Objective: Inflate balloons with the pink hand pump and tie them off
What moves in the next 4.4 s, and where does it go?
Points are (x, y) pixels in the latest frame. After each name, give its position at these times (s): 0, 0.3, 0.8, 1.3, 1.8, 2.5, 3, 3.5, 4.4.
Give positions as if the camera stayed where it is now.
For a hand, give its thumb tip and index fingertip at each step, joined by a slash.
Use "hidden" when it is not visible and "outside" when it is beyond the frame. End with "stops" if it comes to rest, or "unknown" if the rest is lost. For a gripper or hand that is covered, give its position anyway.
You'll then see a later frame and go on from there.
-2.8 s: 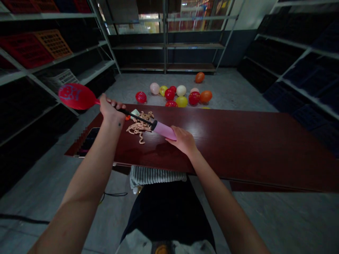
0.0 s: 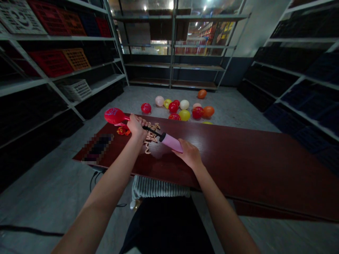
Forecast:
red Hello Kitty balloon: (114, 116) (113, 111) (145, 108) (126, 122) (101, 109) (148, 106) (117, 120) (117, 103) (125, 123)
pink hand pump: (166, 139) (170, 138) (179, 134) (168, 139) (169, 138) (183, 134) (167, 140) (176, 136) (169, 140)
left hand: (134, 112)/(136, 121) (132, 107)/(134, 117) (162, 110)/(166, 119) (143, 117)/(146, 126) (119, 104)/(128, 116) (159, 104)/(167, 117) (133, 114)/(140, 126) (134, 97)/(145, 115) (139, 116)/(147, 127)
right hand: (174, 150)/(177, 141) (176, 148)/(180, 140) (181, 144)/(186, 137) (177, 148)/(179, 140) (178, 148)/(179, 140) (185, 144)/(189, 137) (175, 149)/(178, 142) (180, 146)/(183, 139) (176, 148)/(179, 140)

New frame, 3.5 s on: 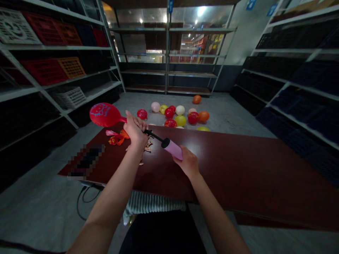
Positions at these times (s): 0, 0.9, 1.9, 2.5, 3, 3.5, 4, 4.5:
red Hello Kitty balloon: (105, 115) (115, 133) (133, 106) (117, 130) (88, 117) (131, 103) (135, 113) (96, 127)
pink hand pump: (169, 146) (163, 150) (178, 144) (165, 148) (161, 150) (177, 142) (177, 145) (164, 151)
left hand: (124, 108)/(136, 125) (131, 126)/(139, 138) (149, 107)/(158, 123) (134, 123)/(142, 136) (109, 109)/(119, 128) (146, 101)/(151, 119) (152, 113)/(161, 129) (117, 120)/(131, 136)

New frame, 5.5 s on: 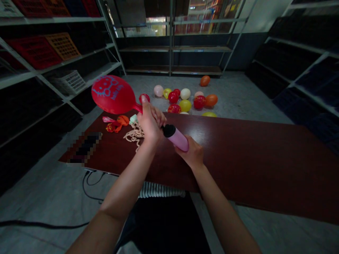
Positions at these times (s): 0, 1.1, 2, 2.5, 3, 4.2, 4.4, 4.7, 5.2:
red Hello Kitty balloon: (113, 95) (51, 99) (118, 102) (68, 112) (86, 99) (40, 97) (50, 85) (116, 81) (102, 96)
pink hand pump: (175, 135) (161, 140) (173, 134) (161, 139) (168, 134) (162, 139) (170, 136) (178, 133) (171, 136)
left hand: (137, 95)/(150, 116) (88, 94)/(106, 116) (137, 99)/(150, 119) (89, 99)/(106, 116) (108, 91)/(117, 105) (76, 87)/(93, 109) (89, 78)/(105, 103) (137, 87)/(152, 109) (128, 92)/(140, 114)

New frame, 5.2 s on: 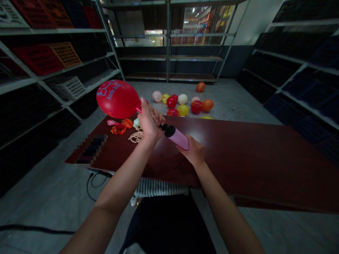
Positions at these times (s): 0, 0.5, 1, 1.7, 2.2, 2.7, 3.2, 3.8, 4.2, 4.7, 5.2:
red Hello Kitty balloon: (118, 99) (40, 83) (119, 76) (90, 102) (49, 81) (135, 90) (105, 95) (40, 71) (130, 73) (114, 87) (21, 62)
pink hand pump: (175, 135) (169, 139) (182, 134) (171, 139) (172, 138) (183, 135) (174, 138) (172, 138) (181, 134) (176, 135) (171, 139)
left hand: (140, 96)/(149, 115) (84, 82)/(104, 106) (144, 88)/(156, 110) (117, 100)/(133, 117) (88, 82)/(108, 106) (152, 96)/(164, 115) (132, 95)/(143, 114) (96, 76)/(110, 103) (152, 90)/(162, 110) (141, 95)/(153, 113) (88, 75)/(107, 99)

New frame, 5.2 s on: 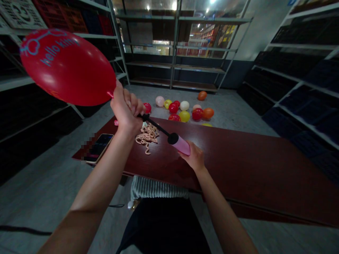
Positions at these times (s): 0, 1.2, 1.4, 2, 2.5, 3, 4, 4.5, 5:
red Hello Kitty balloon: (69, 68) (130, 100) (113, 103) (121, 90) (146, 99) (104, 103) (148, 101) (103, 97) (94, 60)
pink hand pump: (176, 141) (176, 138) (173, 140) (179, 138) (182, 136) (171, 141) (183, 137) (174, 141) (180, 138)
left hand: (114, 80)/(127, 101) (153, 105)/(156, 119) (139, 102)/(142, 115) (146, 92)/(150, 110) (166, 106)/(169, 117) (132, 105)/(137, 116) (167, 107)/(170, 118) (136, 102)/(140, 114) (139, 80)/(144, 99)

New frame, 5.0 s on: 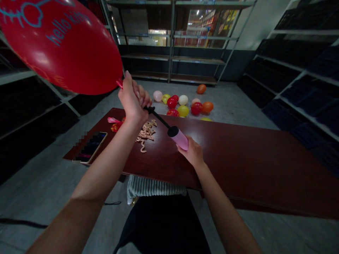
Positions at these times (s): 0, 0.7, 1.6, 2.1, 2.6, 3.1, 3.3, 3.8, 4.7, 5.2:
red Hello Kitty balloon: (63, 44) (130, 82) (37, 25) (162, 47) (106, 71) (50, 63) (72, 34) (149, 73) (51, 58) (157, 60)
pink hand pump: (176, 135) (180, 133) (182, 133) (190, 133) (176, 135) (173, 136) (181, 132) (183, 132) (171, 135) (184, 132)
left hand: (126, 70)/(133, 93) (162, 96)/(165, 111) (127, 56)/(135, 84) (181, 89)/(183, 109) (146, 90)/(150, 108) (114, 67)/(118, 91) (135, 64)/(140, 87) (173, 93)/(173, 110) (112, 70)/(117, 93) (171, 91)/(173, 107)
right hand: (177, 145)/(182, 137) (179, 143)/(184, 135) (182, 143)/(188, 136) (185, 141)/(192, 134) (178, 144)/(184, 136) (178, 145)/(183, 138) (181, 143)/(186, 136) (182, 142)/(188, 135) (176, 145)/(181, 137) (181, 142)/(187, 135)

